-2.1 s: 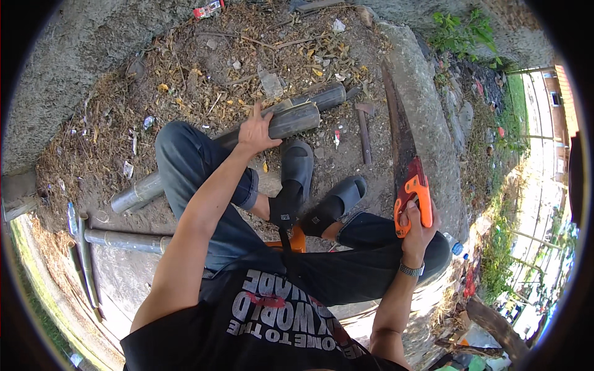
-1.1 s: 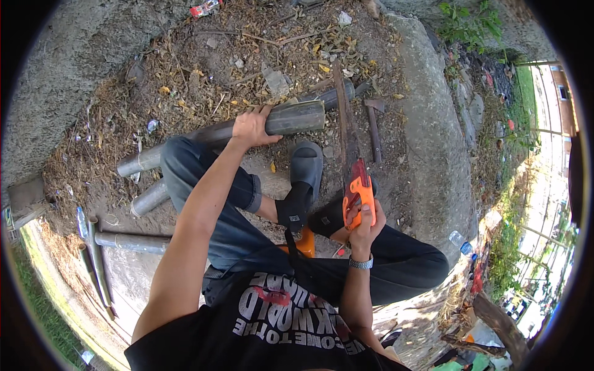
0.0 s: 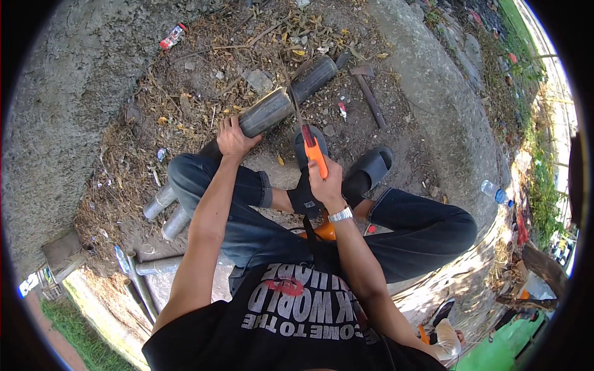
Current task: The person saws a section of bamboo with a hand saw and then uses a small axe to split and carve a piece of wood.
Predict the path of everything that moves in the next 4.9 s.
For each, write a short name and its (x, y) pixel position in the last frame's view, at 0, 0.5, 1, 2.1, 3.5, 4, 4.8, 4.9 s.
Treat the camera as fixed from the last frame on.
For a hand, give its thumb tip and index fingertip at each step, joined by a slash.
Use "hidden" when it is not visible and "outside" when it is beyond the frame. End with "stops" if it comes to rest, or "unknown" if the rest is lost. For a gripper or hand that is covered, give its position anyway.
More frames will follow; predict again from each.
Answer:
hand saw with orange handle: (304, 128) (354, 133) (336, 140) (355, 141) (325, 125) (334, 135) (359, 110) (358, 112)
dark bamboo pole: (213, 150) (211, 153) (216, 138) (244, 116) (256, 144) (258, 146) (220, 190) (220, 190)
left hand: (260, 133)/(237, 114) (257, 139)/(237, 112) (266, 118)/(239, 104) (285, 85)/(253, 72) (286, 129)/(263, 108) (286, 128)/(263, 108) (210, 186)/(188, 175) (184, 211)/(171, 209)
right hand: (313, 163)/(313, 164) (369, 172)/(359, 174) (353, 174)/(346, 182) (365, 174)/(357, 180) (358, 158)/(368, 160) (367, 175)/(378, 176) (393, 144)/(385, 158) (393, 144)/(384, 158)

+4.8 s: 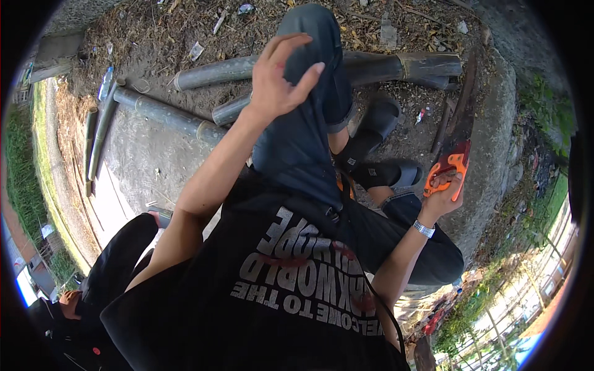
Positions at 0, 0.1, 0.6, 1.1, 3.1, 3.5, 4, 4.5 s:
hand saw with orange handle: (459, 130) (458, 131) (443, 170) (439, 198) (465, 174) (463, 171) (461, 173) (461, 176)
dark bamboo pole: (252, 67) (252, 67) (252, 67) (281, 46) (367, 49) (352, 53) (418, 102) (413, 95)
left hand: (319, 64)/(308, 36) (241, 66)/(226, 55) (255, 114)/(233, 101) (327, 64)/(320, 44) (269, 17)/(278, 24) (312, 31)/(298, 14) (310, 75)/(316, 56) (306, 61)/(307, 43)
right hand: (460, 172)/(446, 175) (460, 171)/(446, 175) (449, 181)/(437, 185) (436, 192)/(434, 189) (448, 203)/(443, 197) (449, 197)/(442, 192) stops

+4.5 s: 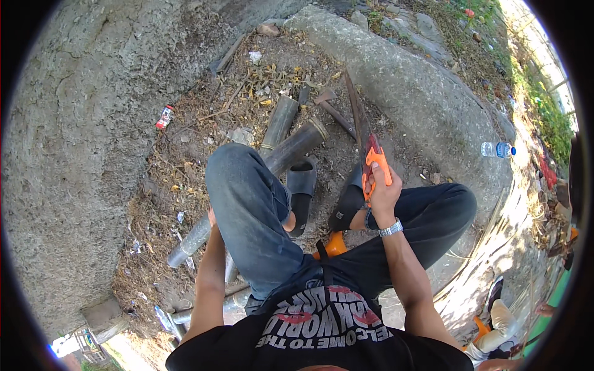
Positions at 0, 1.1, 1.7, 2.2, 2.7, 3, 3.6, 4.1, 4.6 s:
hand saw with orange handle: (366, 137) (388, 140) (383, 145) (350, 142) (342, 153) (357, 147) (352, 143) (340, 147) (316, 164)
dark bamboo pole: (269, 165) (111, 176) (216, 206) (224, 212) (258, 168) (258, 173) (217, 193) (234, 195) (235, 193)
left hand: (240, 206)/(228, 195) (64, 210)/(69, 197) (192, 206)/(204, 203) (241, 196)/(231, 188) (251, 211)/(243, 202) (231, 207)/(225, 201) (258, 148)/(232, 131) (271, 177)/(258, 151) (284, 161)/(262, 143)
right hand: (379, 160)/(372, 169) (394, 158)/(387, 165) (388, 165)/(383, 172) (361, 174)/(361, 179) (351, 185)/(358, 189) (364, 177)/(365, 181) (364, 168)/(361, 172) (351, 183)/(352, 184) (339, 194)/(339, 198)

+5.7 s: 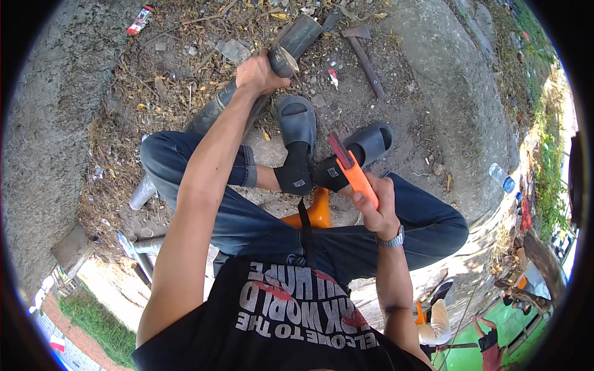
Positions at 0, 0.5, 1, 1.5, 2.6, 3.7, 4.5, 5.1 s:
hand saw with orange handle: (329, 137) (341, 166) (336, 153) (333, 160) (317, 147) (347, 129) (326, 129) (318, 133)
left hand: (288, 81)/(266, 56) (294, 93)/(271, 66) (281, 101)/(262, 71) (279, 101)/(262, 69) (276, 101)/(257, 70) (287, 97)/(264, 64) (289, 101)/(264, 67) (282, 99)/(259, 71)
right hand: (355, 191)/(356, 185) (354, 224)/(357, 215) (352, 216)/(356, 214) (349, 214)/(351, 210) (329, 199)/(333, 196) (359, 194)/(356, 182) (338, 187)/(341, 184) (331, 185)/(338, 187)

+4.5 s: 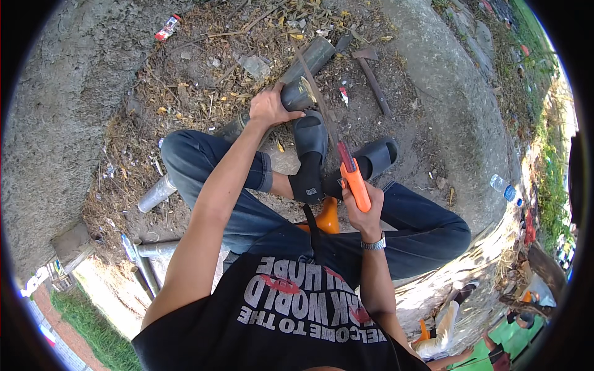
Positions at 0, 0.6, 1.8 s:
hand saw with orange handle: (336, 137) (330, 141) (325, 118)
right hand: (347, 190)/(349, 188) (341, 188)/(346, 191) (334, 173)/(334, 170)

